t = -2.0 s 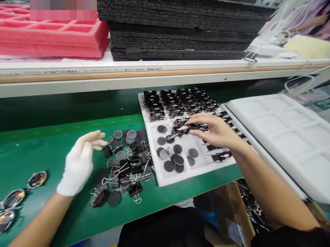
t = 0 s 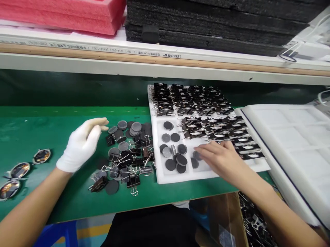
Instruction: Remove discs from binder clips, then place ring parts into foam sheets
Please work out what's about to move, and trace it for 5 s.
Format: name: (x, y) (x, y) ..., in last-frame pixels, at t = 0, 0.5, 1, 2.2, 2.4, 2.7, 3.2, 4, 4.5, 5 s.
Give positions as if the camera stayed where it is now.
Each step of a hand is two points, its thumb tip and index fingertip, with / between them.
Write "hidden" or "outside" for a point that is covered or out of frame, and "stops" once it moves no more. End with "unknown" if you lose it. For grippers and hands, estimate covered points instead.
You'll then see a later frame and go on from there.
round metal watch case: (42, 156) (42, 156) (67, 143) (148, 135) (141, 134) (93, 118) (92, 125) (96, 124) (103, 125) (104, 124)
dark round disc: hidden hidden hidden (149, 135) (141, 133) (117, 128) (92, 124) (96, 123) (103, 125) (104, 123)
black binder clip: hidden (114, 142) (114, 142) (114, 142) (114, 142) (114, 142) (106, 137) (117, 124) stops
left hand: (99, 126)/(106, 120) outside (64, 151)/(60, 143) (146, 132)/(152, 126) (141, 136)/(147, 123) (97, 119)/(99, 118) (94, 132)/(93, 118) (95, 130)/(97, 122) (100, 132)/(103, 124) (104, 131)/(104, 123)

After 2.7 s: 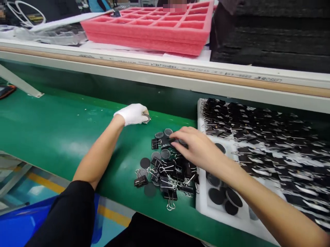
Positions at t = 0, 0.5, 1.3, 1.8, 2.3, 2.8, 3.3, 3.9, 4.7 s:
round metal watch case: (146, 118) (141, 122) (144, 122) (148, 124) (149, 124) (146, 127) (146, 128) (140, 125) (140, 126)
dark round disc: (168, 134) (142, 122) (145, 122) (150, 125) (151, 124) (147, 127) (147, 127) (142, 124) (143, 126)
black binder clip: (155, 143) (151, 137) (158, 126) (160, 126) (159, 125) (148, 121) hidden hidden hidden
black binder clip: hidden hidden hidden hidden hidden hidden (144, 165) (153, 123) (154, 125)
left hand: (149, 120)/(150, 119) (143, 130)/(143, 116) (144, 128)/(145, 121) (147, 131)/(149, 124) (150, 131)/(150, 123) (144, 133)/(150, 117) (143, 133)/(145, 124) (139, 131)/(137, 125) (139, 132)/(139, 126)
right hand: (173, 142)/(169, 139) (152, 131)/(151, 135) (154, 105)/(156, 106) (161, 104)/(162, 107) (160, 101)/(161, 106) (154, 165)/(150, 162) (148, 161)/(152, 164) (154, 115)/(157, 120) (150, 103)/(151, 107)

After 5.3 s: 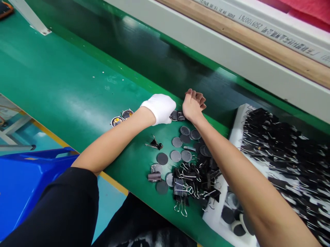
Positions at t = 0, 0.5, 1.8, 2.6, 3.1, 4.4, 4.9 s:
round metal watch case: (174, 116) (172, 115) outside (279, 210) (280, 213) (284, 218) (284, 218)
dark round disc: (174, 115) (173, 115) outside hidden hidden hidden hidden
dark round disc: hidden hidden hidden hidden hidden outside (251, 226)
black binder clip: (181, 116) (179, 115) outside (302, 226) (304, 229) hidden hidden
left hand: (169, 121)/(168, 112) (169, 121)/(167, 112) outside/(272, 234) (279, 216)/(270, 201) (280, 219)/(260, 200) (249, 168)/(250, 163) (244, 181)/(245, 172)
right hand: (189, 90)/(184, 95) (187, 88)/(184, 94) outside (273, 246)/(275, 231) (272, 245)/(275, 231) outside (245, 231)/(254, 230)

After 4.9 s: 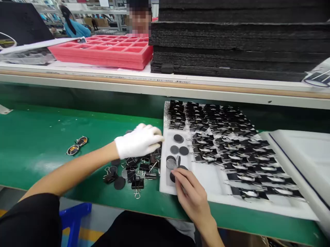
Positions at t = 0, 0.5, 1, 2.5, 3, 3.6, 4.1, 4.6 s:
round metal watch case: (81, 141) (81, 141) (81, 141) (100, 137) (134, 177) (107, 133) (108, 135) (106, 136)
dark round disc: (176, 172) (185, 174) (188, 181) hidden (136, 174) (108, 132) (110, 134) (109, 137)
black binder clip: hidden hidden hidden hidden hidden (133, 151) (118, 134) (118, 133)
left hand: (159, 145)/(163, 141) (177, 145)/(181, 142) (174, 147)/(184, 143) (103, 143)/(99, 135) (138, 179)/(137, 163) (113, 137)/(109, 132) (111, 140)/(113, 131) (111, 140)/(107, 136)
right hand: (180, 180)/(172, 171) (186, 184)/(182, 179) (187, 186)/(187, 181) unknown

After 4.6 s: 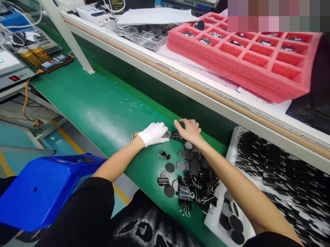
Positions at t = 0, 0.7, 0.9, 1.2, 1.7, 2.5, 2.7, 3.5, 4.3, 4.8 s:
round metal watch case: (166, 134) (172, 131) (173, 132) (173, 133) (170, 135) (168, 129) (169, 130) (173, 129) (214, 155) (313, 228)
dark round disc: (166, 134) (171, 133) (171, 133) (170, 133) (169, 131) (168, 129) (168, 129) (172, 131) (194, 144) hidden
black binder clip: (176, 136) (175, 136) (175, 137) (174, 135) (171, 133) (161, 127) (161, 129) (166, 131) (186, 142) (246, 183)
black binder clip: (165, 155) (165, 155) (165, 155) (165, 155) (165, 155) (172, 128) (174, 131) (177, 133) (199, 148) (262, 193)
left hand: (168, 140)/(164, 132) (171, 138)/(169, 131) (171, 138)/(169, 132) (171, 139)/(172, 132) (168, 137)/(161, 128) (164, 134)/(158, 123) (163, 133)/(162, 126) (168, 135)/(167, 127) (190, 133)/(181, 143) (251, 196)/(244, 182)
right hand: (174, 123)/(177, 123) (184, 116)/(181, 119) (184, 116)/(181, 119) (184, 117)/(182, 119) (169, 134)/(170, 130) (174, 132)/(169, 132) (173, 124)/(172, 120) (182, 114)/(181, 114) (204, 151)/(201, 143) outside/(264, 243)

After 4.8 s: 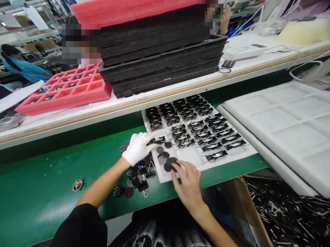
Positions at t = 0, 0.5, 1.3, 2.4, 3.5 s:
round metal watch case: (159, 140) (189, 150) hidden hidden hidden
round metal watch case: (78, 185) (78, 185) (78, 185) (112, 162) (99, 165)
dark round disc: (174, 167) (172, 167) (168, 168) (113, 161) (100, 164)
black binder clip: (162, 139) (194, 149) hidden hidden hidden
black binder clip: (121, 195) (121, 195) (121, 195) (121, 195) (112, 158)
left hand: (157, 146)/(153, 142) (191, 155)/(183, 152) (88, 182)/(72, 178) (116, 165)/(112, 158) (102, 167)/(100, 159)
right hand: (175, 171)/(172, 163) (175, 175)/(173, 175) (172, 172)/(165, 162) (113, 160)/(112, 157) (102, 155)/(109, 153)

